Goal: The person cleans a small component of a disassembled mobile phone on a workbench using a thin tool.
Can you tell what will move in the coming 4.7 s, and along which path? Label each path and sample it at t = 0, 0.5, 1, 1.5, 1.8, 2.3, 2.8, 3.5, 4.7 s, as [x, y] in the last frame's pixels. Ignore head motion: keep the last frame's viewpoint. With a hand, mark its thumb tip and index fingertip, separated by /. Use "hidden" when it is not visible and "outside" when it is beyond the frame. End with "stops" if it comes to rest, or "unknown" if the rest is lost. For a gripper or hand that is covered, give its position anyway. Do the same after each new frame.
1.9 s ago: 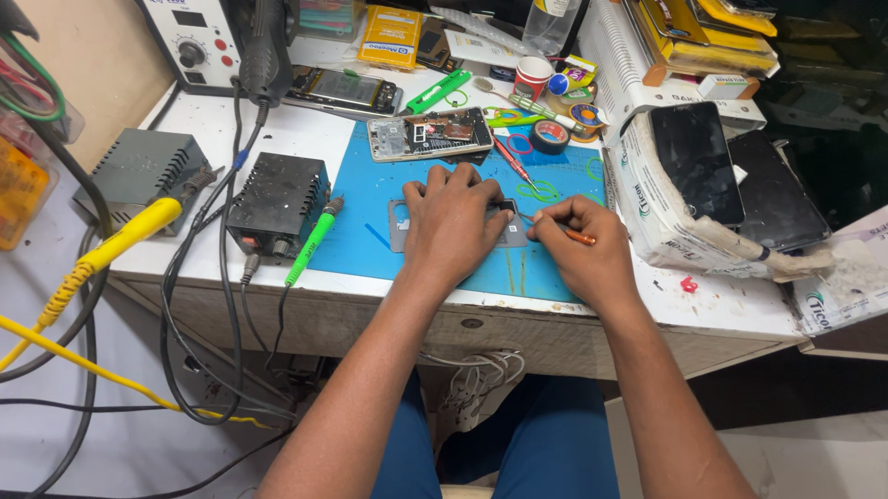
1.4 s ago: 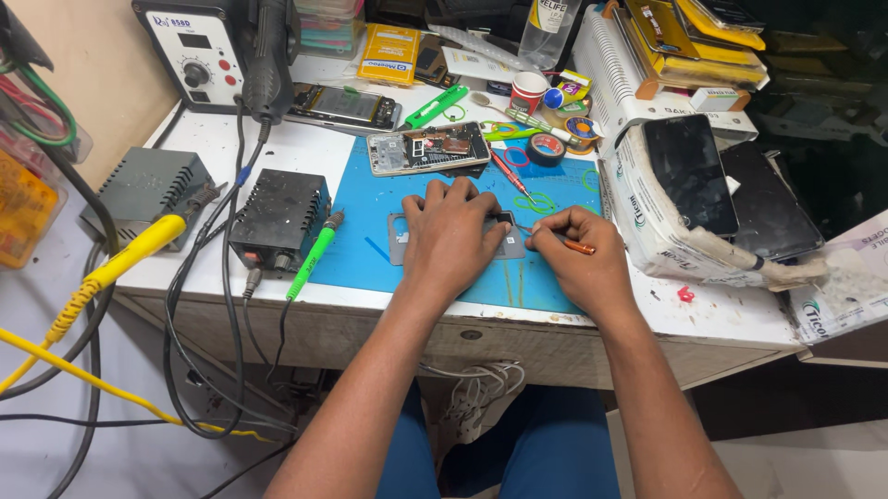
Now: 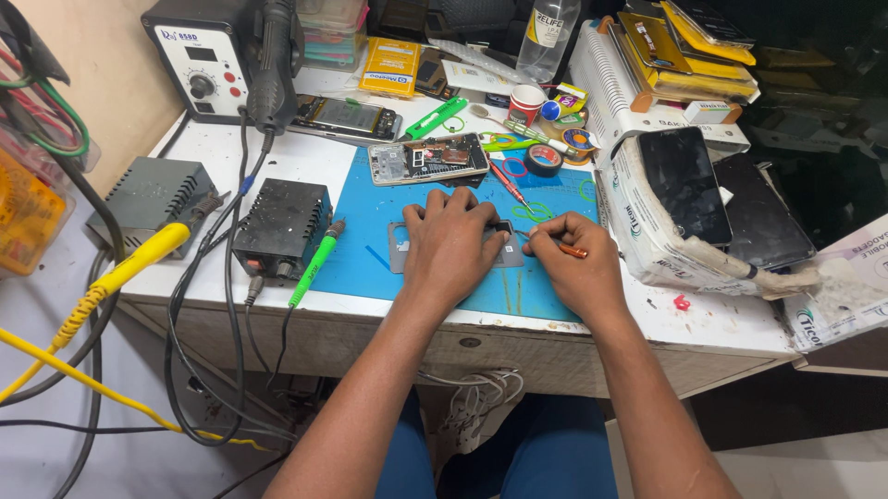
thin orange-handled blade tool: [552, 241] [551, 243] [554, 244] [554, 245] [551, 242] [553, 247] [539, 237] [582, 257] [563, 249]
left hand: [506, 241]/[492, 225] [505, 240]/[492, 224] [506, 241]/[492, 225] [505, 241]/[491, 225] [505, 242]/[491, 226] [505, 241]/[491, 225] [504, 242]/[492, 224] [506, 243]/[491, 226] [464, 217]/[468, 188]
right hand: [536, 234]/[536, 237] [534, 236]/[535, 238] [536, 234]/[537, 238] [535, 234]/[534, 236] [535, 235]/[534, 237] [535, 234]/[535, 238] [519, 237]/[519, 226] [561, 258]/[564, 242] [522, 275]/[545, 244]

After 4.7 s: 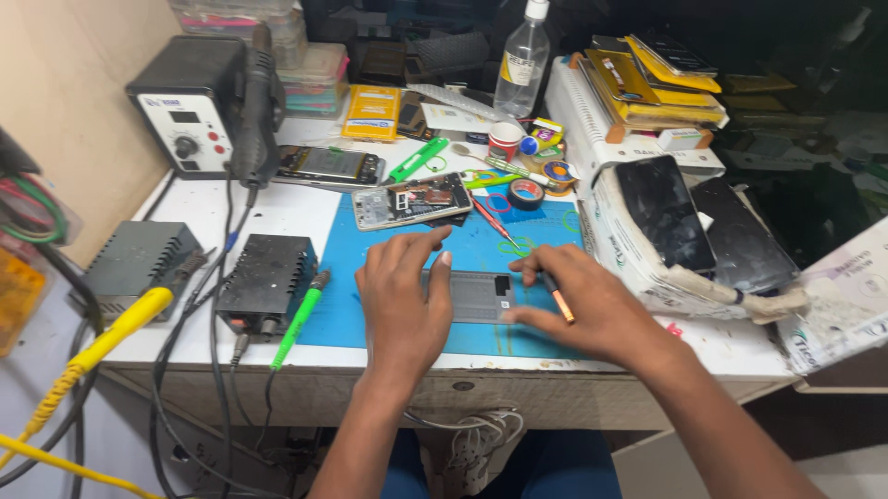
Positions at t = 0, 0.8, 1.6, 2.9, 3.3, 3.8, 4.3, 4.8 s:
thin orange-handled blade tool: [552, 288] [586, 299] [578, 321] [575, 324] stops
gray phone back panel: [447, 297] [493, 278] [479, 268] stops
left hand: [450, 263]/[453, 234] [487, 314]/[478, 282] [514, 301]/[500, 264] stops
right hand: [513, 317]/[535, 283] [552, 268]/[541, 262] [555, 313]/[557, 314] [548, 319]/[549, 314] stops

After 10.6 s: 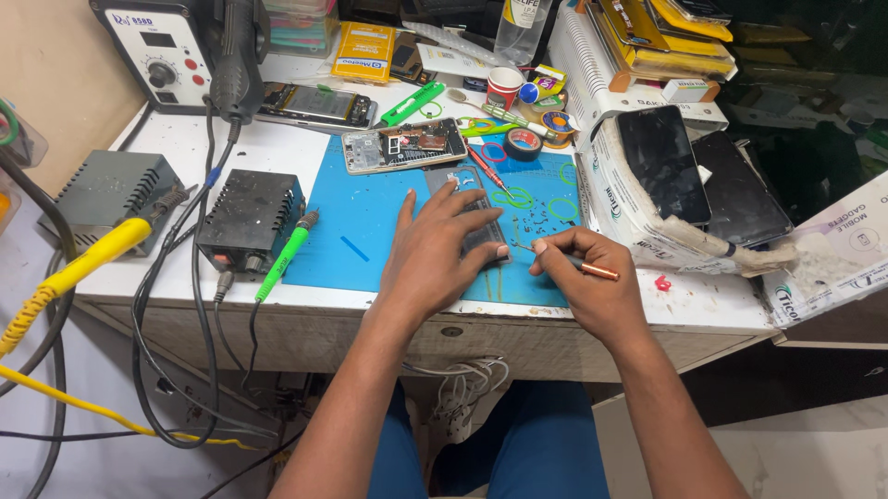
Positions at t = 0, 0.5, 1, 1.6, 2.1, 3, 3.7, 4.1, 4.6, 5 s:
thin orange-handled blade tool: [568, 261] [635, 252] [628, 251] [548, 263] [537, 257] [542, 260] [536, 257] stops
left hand: [505, 254]/[498, 215] [528, 243]/[519, 235] [546, 206]/[538, 176] [481, 245]/[464, 196] stops
right hand: [539, 251]/[536, 254] [607, 237]/[604, 226] [624, 237]/[603, 224] [522, 258]/[523, 257] [513, 251]/[513, 252] [513, 254]/[513, 259] [512, 251]/[514, 256] [511, 250]/[511, 255] stops

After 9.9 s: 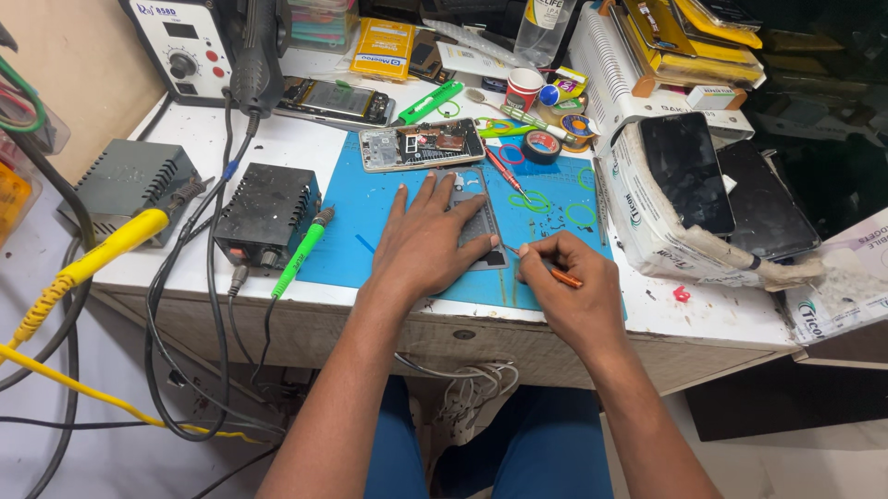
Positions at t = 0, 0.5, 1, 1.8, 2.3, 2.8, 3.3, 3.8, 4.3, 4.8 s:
thin orange-handled blade tool: [545, 268] [549, 270] [547, 267] [551, 268] [548, 262] [549, 262] [549, 261] [546, 262] [566, 255] [529, 254]
right hand: [525, 253]/[525, 262] [525, 257]/[527, 263] [526, 253]/[528, 263] [530, 252]/[531, 262] [529, 248]/[531, 258] [527, 247]/[528, 257] [530, 245]/[531, 257] [527, 248]/[531, 260] [537, 239]/[536, 230] [506, 252]/[510, 239]

